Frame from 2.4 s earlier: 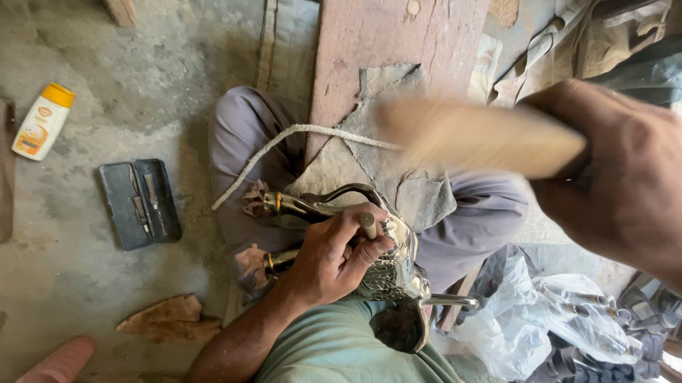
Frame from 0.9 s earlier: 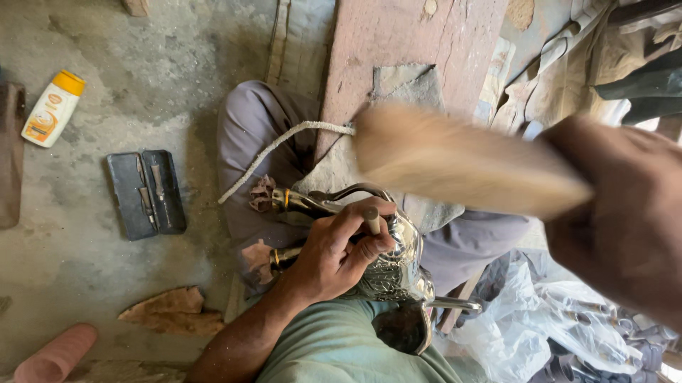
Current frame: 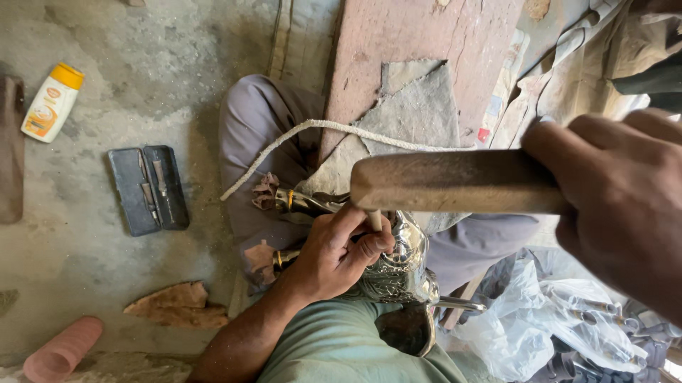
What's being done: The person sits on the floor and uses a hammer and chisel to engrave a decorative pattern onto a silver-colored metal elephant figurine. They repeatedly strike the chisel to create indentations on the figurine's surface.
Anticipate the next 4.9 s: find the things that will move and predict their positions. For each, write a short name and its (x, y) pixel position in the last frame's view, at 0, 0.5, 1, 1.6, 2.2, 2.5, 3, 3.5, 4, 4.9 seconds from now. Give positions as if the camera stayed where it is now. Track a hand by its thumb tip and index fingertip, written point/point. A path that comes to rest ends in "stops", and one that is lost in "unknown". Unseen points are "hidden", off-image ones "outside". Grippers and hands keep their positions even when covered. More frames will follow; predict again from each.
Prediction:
flat wooden mallet stick: (490, 182) (560, 219) (532, 230) (535, 245) (533, 237) (565, 220) (543, 218) (543, 233) (546, 228) (589, 228)
small engraving chisel: (374, 221) (260, 204) (351, 210) (376, 229) (474, 246) (493, 230) (495, 224) (490, 228) stops
silver metal elephant figurine: (386, 266) (386, 266) (396, 261) (408, 267) (397, 271) stops
left hand: (389, 240)/(388, 222) (280, 208)/(266, 187) (353, 221)/(345, 209) (377, 236)/(373, 222) (485, 263)/(493, 216) (503, 250)/(502, 211) (500, 246)/(501, 210) (493, 250)/(501, 207) (489, 252)/(496, 216) (488, 255)/(501, 219)
right hand: (558, 187)/(537, 148) (525, 233)/(546, 227) (500, 235)/(511, 234) (501, 247)/(511, 245) (500, 239)/(506, 240) (530, 248)/(545, 230) (561, 261)/(581, 220) (559, 262)/(579, 225) (549, 261)/(569, 225) (546, 265)/(558, 235)

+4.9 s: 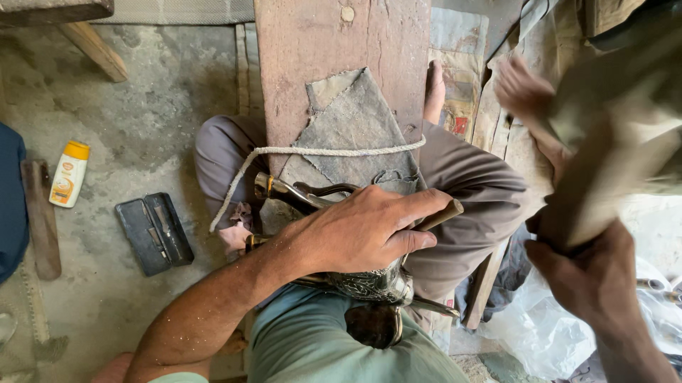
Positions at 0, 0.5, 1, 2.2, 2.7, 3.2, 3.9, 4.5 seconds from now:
flat wooden mallet stick: (586, 191) (583, 218) (526, 227) (493, 192) (484, 187) (535, 162) (483, 167) (542, 95)
small engraving chisel: (434, 219) (432, 217) (434, 221) (375, 220) (375, 218) (366, 215) (371, 218) (372, 216)
left hand: (432, 244)/(446, 204) (431, 242)/(447, 203) (432, 238)/(445, 208) (391, 235)/(382, 207) (388, 234)/(382, 207) (386, 238)/(373, 209) (390, 239)/(384, 202) (387, 236)/(379, 202)
right hand: (544, 242)/(552, 205) (543, 248)/(559, 219) (549, 265)/(565, 230) (573, 217)/(569, 148) (571, 218)/(563, 141) (579, 228)/(599, 145) (559, 198)/(547, 132) (559, 187)/(568, 114)

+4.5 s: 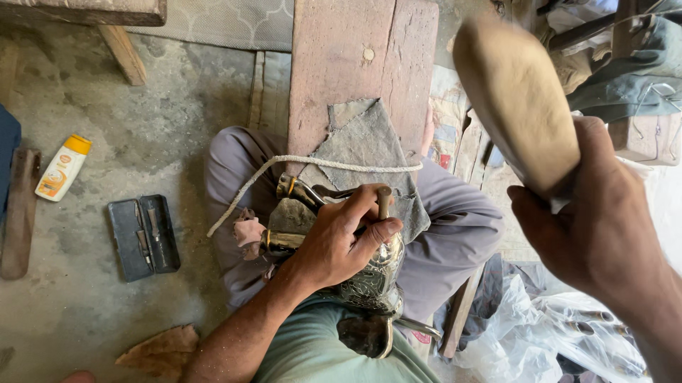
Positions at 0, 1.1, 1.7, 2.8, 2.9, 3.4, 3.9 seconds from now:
flat wooden mallet stick: (524, 117) (475, 166) (502, 187) (509, 245) (560, 220) (508, 251) (534, 230)
small engraving chisel: (384, 207) (376, 202) (331, 204) (376, 248) (376, 251) (373, 241) (369, 243)
silver metal elephant figurine: (371, 272) (371, 272) (371, 272) (370, 306) stops
left hand: (397, 224)/(389, 196) (392, 217)/(386, 198) (345, 207)/(343, 196) (394, 254)/(379, 234) (397, 261)/(381, 240) (391, 255)/(374, 244) (390, 253)/(377, 235)
right hand: (535, 188)/(543, 132) (528, 161)/(510, 129) (529, 210)/(528, 180) (476, 265)/(493, 246) (516, 266)/(552, 242) (554, 278)/(580, 239) (547, 266)/(587, 221)

